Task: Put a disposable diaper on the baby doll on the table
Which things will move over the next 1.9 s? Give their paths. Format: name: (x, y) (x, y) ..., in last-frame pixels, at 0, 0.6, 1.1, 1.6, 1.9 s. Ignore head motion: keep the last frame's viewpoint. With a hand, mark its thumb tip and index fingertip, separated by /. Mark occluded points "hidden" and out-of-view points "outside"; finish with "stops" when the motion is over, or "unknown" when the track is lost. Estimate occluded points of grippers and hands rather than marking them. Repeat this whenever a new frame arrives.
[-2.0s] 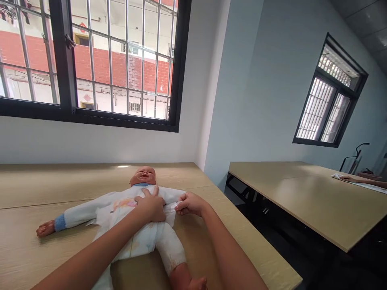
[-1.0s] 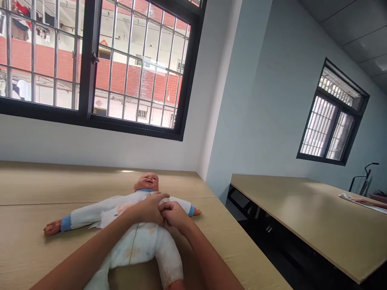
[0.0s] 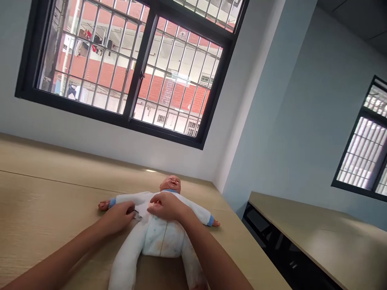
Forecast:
white printed disposable diaper: (164, 232) (163, 235) (160, 254) (157, 251) (159, 253)
left hand: (134, 211)/(132, 215) (136, 215)/(134, 215) (127, 227)/(131, 222) (124, 227)/(127, 220) (123, 227)/(124, 220)
right hand: (148, 209)/(150, 205) (138, 211)/(141, 218) (132, 228)/(137, 235) (142, 226)/(134, 236) (147, 228)/(144, 233)

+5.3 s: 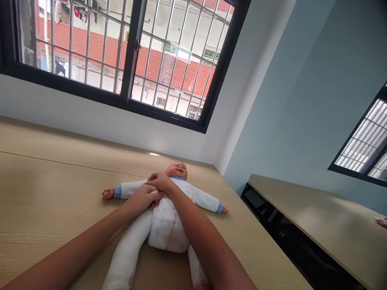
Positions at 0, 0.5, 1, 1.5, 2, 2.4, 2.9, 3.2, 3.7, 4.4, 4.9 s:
left hand: (164, 196)/(156, 201) (161, 195)/(156, 200) (169, 195)/(160, 200) (165, 200)/(166, 202) (168, 199)/(166, 196) (168, 199)/(166, 199) (167, 200)/(166, 200) (167, 200)/(176, 200) stops
right hand: (148, 183)/(149, 183) (160, 203)/(158, 199) (162, 204)/(161, 184) (167, 192)/(166, 188) (174, 194)/(171, 188) (168, 194)/(171, 191) (172, 198)/(172, 192) (176, 193)/(178, 191) (195, 195)/(198, 196) (187, 209)/(189, 202) (184, 202)/(189, 200)

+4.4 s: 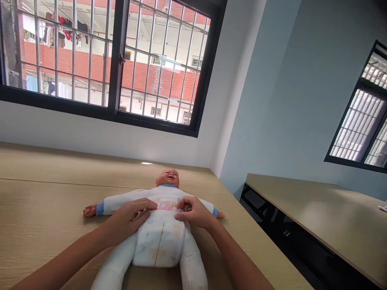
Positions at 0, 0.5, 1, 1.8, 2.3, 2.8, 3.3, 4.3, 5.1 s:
right hand: (174, 218)/(177, 210) (172, 211)/(178, 208) (181, 219)/(183, 212) (181, 225)/(181, 219) (180, 218)/(175, 210) (182, 221)/(177, 215) (182, 219)/(178, 215) (181, 219)/(181, 216) (182, 216)/(181, 216)

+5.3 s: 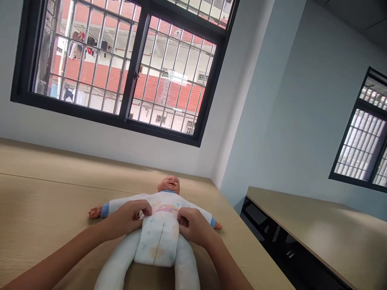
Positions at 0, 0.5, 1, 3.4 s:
left hand: (144, 220)/(149, 218) (156, 207)/(148, 214) (153, 207)/(149, 213) (152, 211)/(145, 212)
right hand: (183, 227)/(181, 225) (174, 214)/(178, 218) (176, 214)/(177, 218) (174, 219)/(179, 206)

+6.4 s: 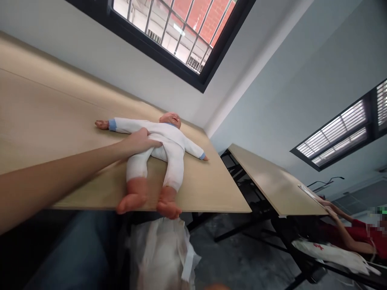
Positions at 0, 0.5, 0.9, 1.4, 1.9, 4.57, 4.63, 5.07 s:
baby doll in white onesie: (162, 140) (162, 140) (162, 140) (162, 140) (162, 140) (177, 137) (176, 135) (171, 129)
white printed disposable diaper: (163, 255) (157, 258) (158, 258) (159, 257) (158, 260) (181, 186) (178, 179) (147, 173)
left hand: (157, 139)/(150, 138) (161, 143)/(152, 138) (160, 144)/(151, 137) (160, 144)/(152, 138) (161, 144)/(152, 138) (196, 122)/(201, 116) (196, 118)/(201, 111) (193, 104)/(199, 96)

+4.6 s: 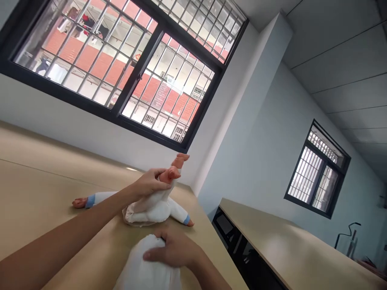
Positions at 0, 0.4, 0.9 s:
baby doll in white onesie: (154, 205) (148, 198) (145, 199)
white printed disposable diaper: (149, 267) (113, 263) (126, 272)
left hand: (169, 188)/(175, 180) (166, 177)/(173, 169) (164, 177)/(171, 170)
right hand: (141, 263)/(146, 260) (133, 256)/(136, 242) (118, 288)/(128, 257)

